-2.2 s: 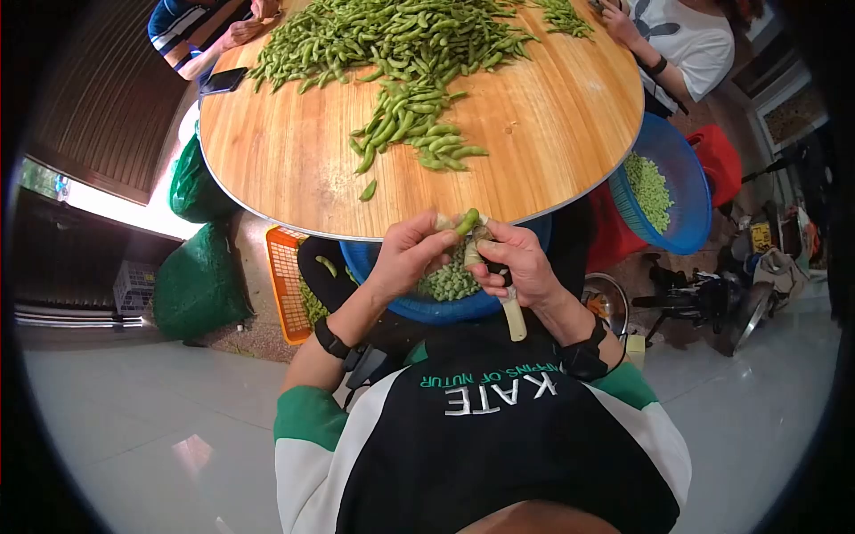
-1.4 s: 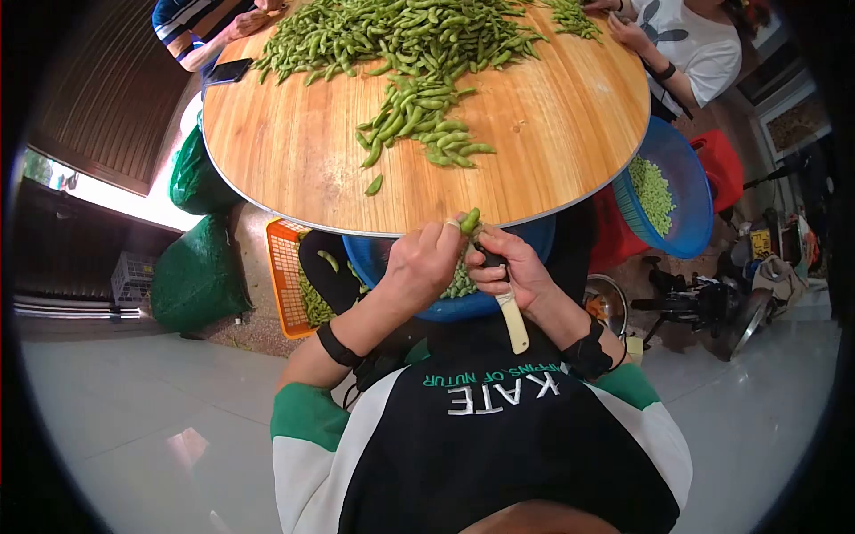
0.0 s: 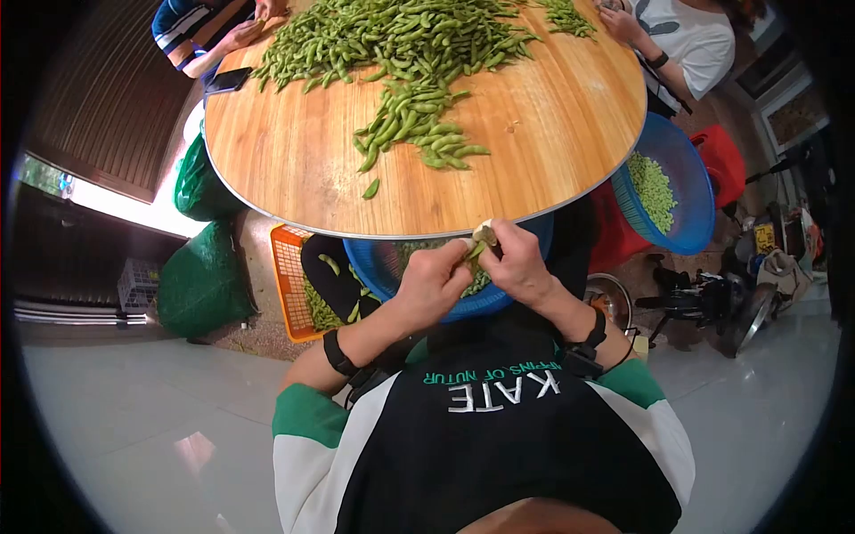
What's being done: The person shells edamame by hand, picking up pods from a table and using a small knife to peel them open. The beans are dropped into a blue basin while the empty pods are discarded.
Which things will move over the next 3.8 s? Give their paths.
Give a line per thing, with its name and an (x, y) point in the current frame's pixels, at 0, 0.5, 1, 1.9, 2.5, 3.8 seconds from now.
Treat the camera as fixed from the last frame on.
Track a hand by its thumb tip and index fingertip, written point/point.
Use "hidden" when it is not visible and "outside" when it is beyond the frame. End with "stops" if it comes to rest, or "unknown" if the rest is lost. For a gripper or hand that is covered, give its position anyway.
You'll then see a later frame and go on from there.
small knife with cream handle: (510, 290) (536, 277) (578, 255) (526, 279) (501, 291) hidden
green edamame pod: (369, 159) (369, 159) (369, 159) (369, 159) (444, 218) (460, 261)
left hand: (465, 266)/(471, 251) (340, 279)/(339, 273) (378, 198)/(371, 195) (323, 222)/(321, 210) (435, 223)/(435, 221) (446, 234)/(456, 229)
right hand: (483, 243)/(487, 232) (483, 263)/(476, 250) (603, 246)/(638, 130) (491, 239)/(484, 225) (477, 231)/(457, 210) (474, 251)/(459, 223)

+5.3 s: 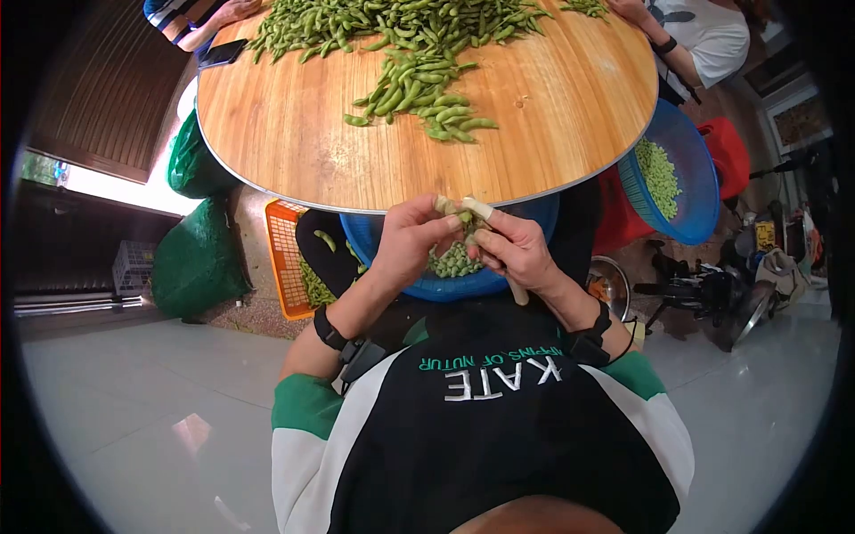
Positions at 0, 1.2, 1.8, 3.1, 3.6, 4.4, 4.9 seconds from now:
green edamame pod: (357, 120) (351, 125) (388, 158) (465, 213) (471, 213) (468, 226) (469, 246)
left hand: (455, 219)/(457, 214) (362, 123)/(352, 120) (375, 166)/(374, 160) (449, 221)/(454, 207) (457, 225)/(457, 214) (467, 247)/(456, 238) (470, 268)/(456, 263)
right hand: (480, 239)/(462, 207) (490, 239)/(479, 218) (472, 224)/(453, 205) (489, 229)/(462, 211) (492, 226)/(466, 209) (481, 237)/(472, 237) (477, 253)/(474, 252)

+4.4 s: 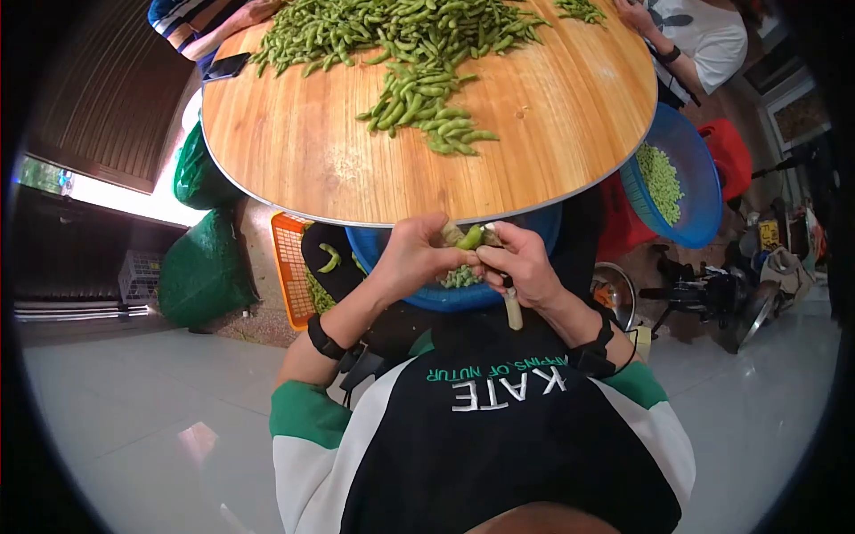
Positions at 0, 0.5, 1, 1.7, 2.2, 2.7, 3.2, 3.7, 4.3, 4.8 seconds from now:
small knife with cream handle: (510, 296) (507, 290) (517, 294) hidden hidden hidden (510, 296) (498, 282) (508, 292) (506, 300)
green edamame pod: (470, 238) (472, 257) (479, 257) (465, 248) (471, 252) (449, 270) hidden hidden hidden hidden
green edamame pod: hidden hidden hidden hidden hidden hidden (370, 121) (399, 158) (462, 203) (467, 220)
left hand: (469, 258)/(459, 250) (473, 280)/(459, 274) (482, 274)/(468, 258) (463, 261)/(460, 262) (467, 267)/(457, 267) (440, 280)/(434, 275) (372, 134)/(362, 124) (384, 166)/(392, 166) (450, 214)/(454, 208) (453, 226)/(462, 218)
right hand: (483, 248)/(474, 249) (480, 265)/(477, 263) (488, 265)/(484, 266) (474, 257)/(481, 234) (474, 259)/(478, 243) (477, 260)/(477, 243) (470, 252)/(462, 245) (464, 220)/(445, 200) (478, 231)/(457, 223) (481, 239)/(458, 225)

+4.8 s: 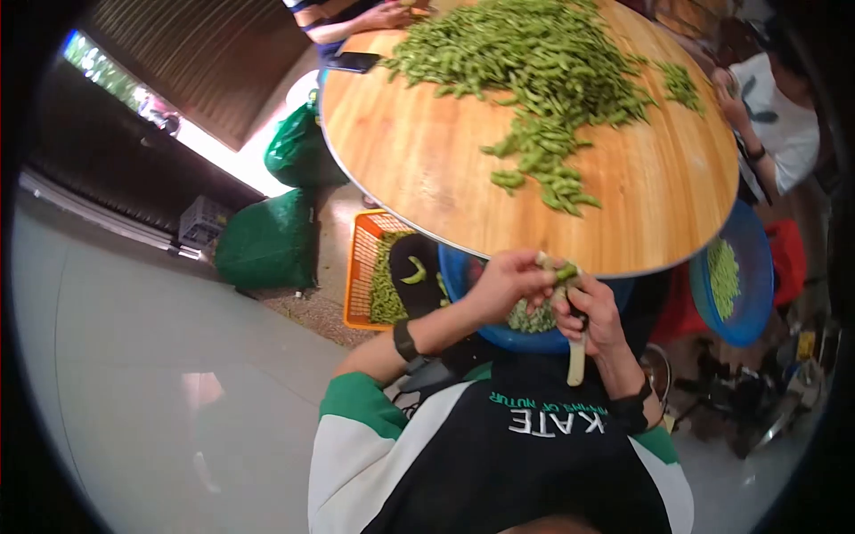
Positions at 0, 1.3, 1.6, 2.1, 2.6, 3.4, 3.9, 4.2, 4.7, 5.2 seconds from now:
green edamame pod: (564, 272) (560, 301) (562, 307) (551, 317) hidden hidden hidden hidden hidden hidden
green edamame pod: (506, 182) (506, 182) (506, 182) (506, 182) (506, 181) (561, 240) (565, 256) (564, 259) (564, 262) (570, 282)
left hand: (552, 274)/(559, 269) (559, 311)/(559, 292) (557, 319)/(555, 310) (538, 322)/(536, 314) (490, 185)/(490, 179) (554, 252)/(554, 250) (558, 266)/(560, 258) (556, 267)/(559, 258) (556, 267)/(556, 256) (557, 278)/(565, 281)
right hand: (572, 292)/(555, 274) (574, 302)/(578, 289) (570, 320)/(576, 313) (565, 316)/(568, 305) (564, 302)/(561, 280) (583, 275)/(566, 252) (581, 284)/(560, 260) (578, 288)/(559, 263) (574, 287)/(559, 262) (587, 301)/(567, 284)

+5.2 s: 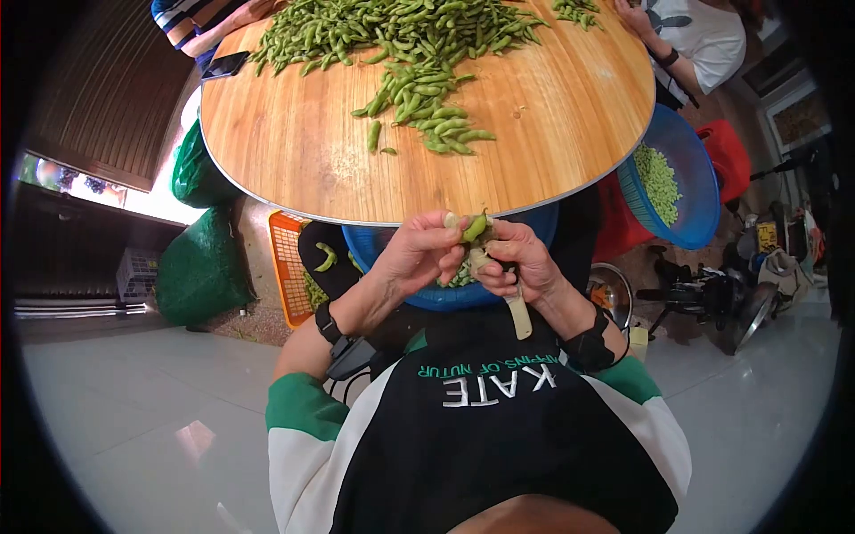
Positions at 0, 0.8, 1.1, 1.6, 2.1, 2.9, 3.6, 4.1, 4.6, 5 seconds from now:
green edamame pod: (474, 228) (470, 218) (466, 215) (468, 245) hidden hidden hidden hidden hidden hidden
green edamame pod: (374, 136) (374, 136) (374, 136) (374, 136) (374, 136) (459, 200) (466, 222) (463, 218) (469, 219) (469, 243)
left hand: (454, 228)/(465, 229) (460, 222)/(454, 238) (456, 228)/(456, 241) (460, 262)/(457, 261) (313, 234)/(313, 216) (446, 207)/(455, 207) (448, 227)/(466, 217) (454, 233)/(452, 223) (455, 231)/(450, 236) (462, 251)/(458, 250)
right hand: (495, 245)/(468, 232) (492, 234)/(471, 227) (470, 236)/(479, 209) (474, 239)/(477, 224) (469, 255)/(470, 237) (480, 228)/(453, 204) (487, 240)/(460, 223) (482, 234)/(462, 230) (477, 232)/(486, 201) (475, 246)/(478, 230)

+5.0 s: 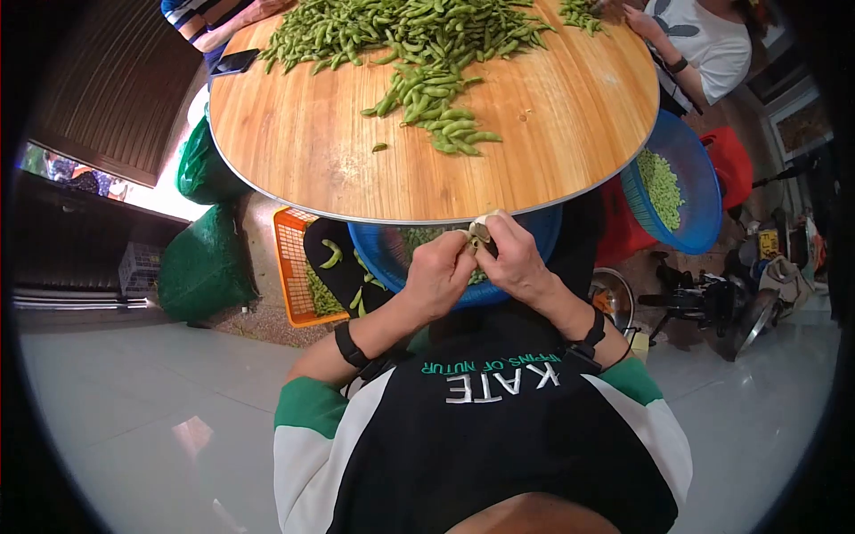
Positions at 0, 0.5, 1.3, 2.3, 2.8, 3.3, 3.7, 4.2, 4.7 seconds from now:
green edamame pod: hidden hidden hidden (481, 195) (486, 205) (482, 205) (479, 200) (484, 216) (478, 243)
left hand: (468, 249)/(464, 248) (462, 254)/(460, 243) (456, 131)/(453, 121) (470, 201)/(472, 205) (466, 201)/(478, 205) (473, 221)/(469, 210) (468, 208)/(461, 226) (473, 232)/(467, 231) (469, 250)/(467, 247)
right hand: (480, 244)/(484, 229) (482, 251)/(483, 228) (498, 234)/(493, 228) (501, 220)/(474, 198) (506, 220)/(479, 207) (500, 217)/(477, 214) (498, 220)/(480, 217) (487, 226)/(492, 201) (481, 248)/(484, 227)

